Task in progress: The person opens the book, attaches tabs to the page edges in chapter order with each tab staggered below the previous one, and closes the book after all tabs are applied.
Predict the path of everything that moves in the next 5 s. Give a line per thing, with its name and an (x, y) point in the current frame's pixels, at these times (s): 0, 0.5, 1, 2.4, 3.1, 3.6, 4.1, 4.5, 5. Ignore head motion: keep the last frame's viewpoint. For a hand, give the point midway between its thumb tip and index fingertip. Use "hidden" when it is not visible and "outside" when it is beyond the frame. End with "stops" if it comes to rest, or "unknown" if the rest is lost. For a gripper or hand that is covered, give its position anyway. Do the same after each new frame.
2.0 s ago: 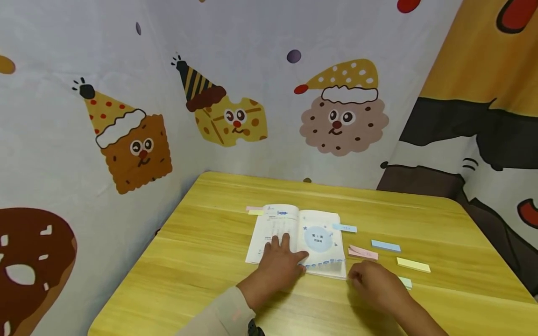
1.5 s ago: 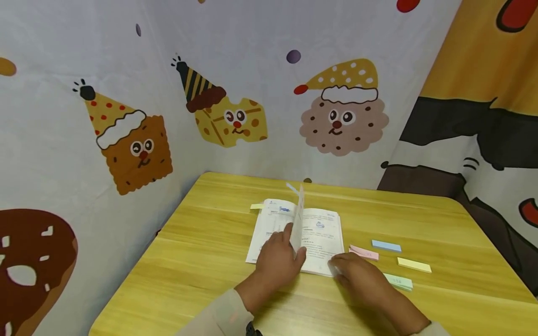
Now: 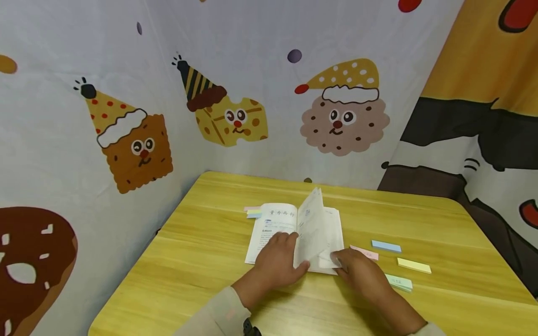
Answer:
left hand: (302, 250) (291, 235) (303, 253) (306, 261) (287, 228) (308, 267) (298, 236) (293, 241) (296, 252)

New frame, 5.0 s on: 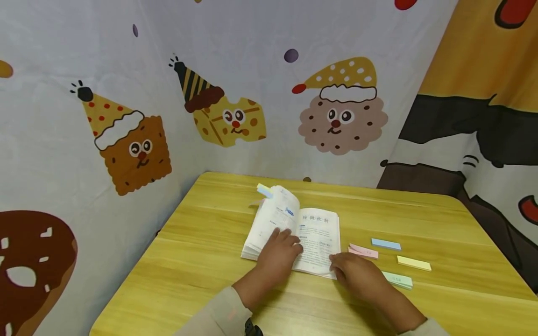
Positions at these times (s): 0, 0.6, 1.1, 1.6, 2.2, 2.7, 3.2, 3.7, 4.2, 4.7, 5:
left hand: (295, 252) (306, 263) (306, 267) (303, 246) (287, 231) (304, 265) stops

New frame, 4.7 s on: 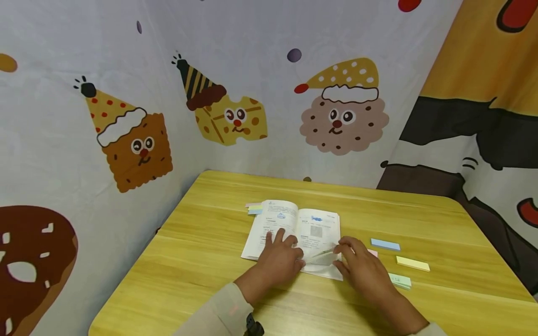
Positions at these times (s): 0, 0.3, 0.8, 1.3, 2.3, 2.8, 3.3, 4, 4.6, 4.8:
green sticky tab: (400, 280) (400, 280) (400, 280) (400, 280) (400, 280) (400, 280) (395, 278) (390, 276) (386, 269) (370, 249)
left hand: (304, 262) (305, 262) (304, 261) (302, 246) (299, 257) stops
right hand: (338, 261) (338, 266) (338, 263) (329, 271) (330, 273) (353, 264) (380, 276) (392, 279) (389, 272) (371, 253)

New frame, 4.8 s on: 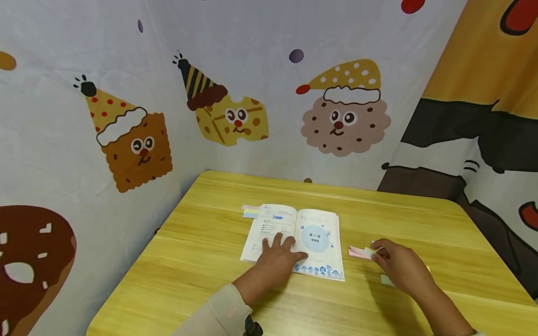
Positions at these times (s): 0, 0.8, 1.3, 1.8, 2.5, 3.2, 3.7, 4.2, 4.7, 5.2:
green sticky tab: (372, 252) (342, 232) (340, 230) (340, 230) (337, 231) (257, 212) stops
left hand: (300, 261) (302, 262) (302, 262) (302, 262) (302, 261) (309, 268) (309, 262) (307, 244) (289, 245) (309, 267)
right hand: (373, 256) (337, 235) (336, 234) (336, 234) (332, 239) (353, 286) (343, 281) (334, 273) stops

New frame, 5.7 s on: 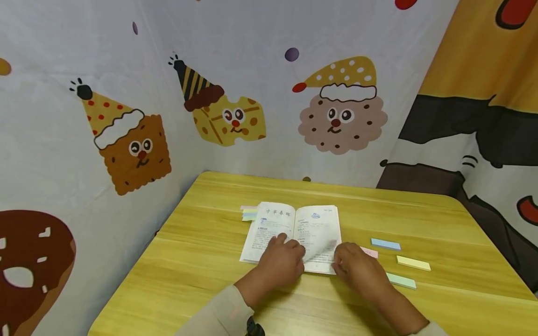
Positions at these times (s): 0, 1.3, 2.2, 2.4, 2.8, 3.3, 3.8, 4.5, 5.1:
left hand: (303, 257) (306, 262) (294, 250) (304, 262) (300, 252) (282, 225) (306, 265) (286, 226) (303, 262)
right hand: (337, 265) (338, 265) (332, 268) (335, 269) (332, 266) (332, 273) (333, 269) stops

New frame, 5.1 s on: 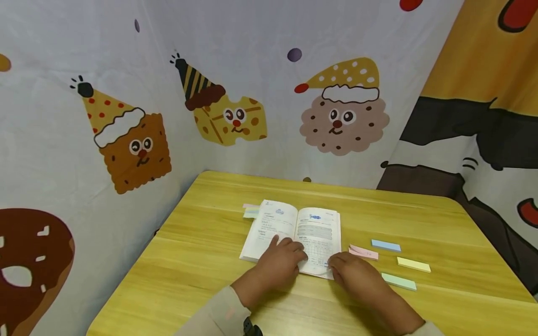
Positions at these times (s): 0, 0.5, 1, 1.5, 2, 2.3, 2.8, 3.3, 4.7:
left hand: (304, 263) (308, 266) (304, 245) (304, 242) (293, 247) (307, 265) (307, 261) (284, 228) (294, 234)

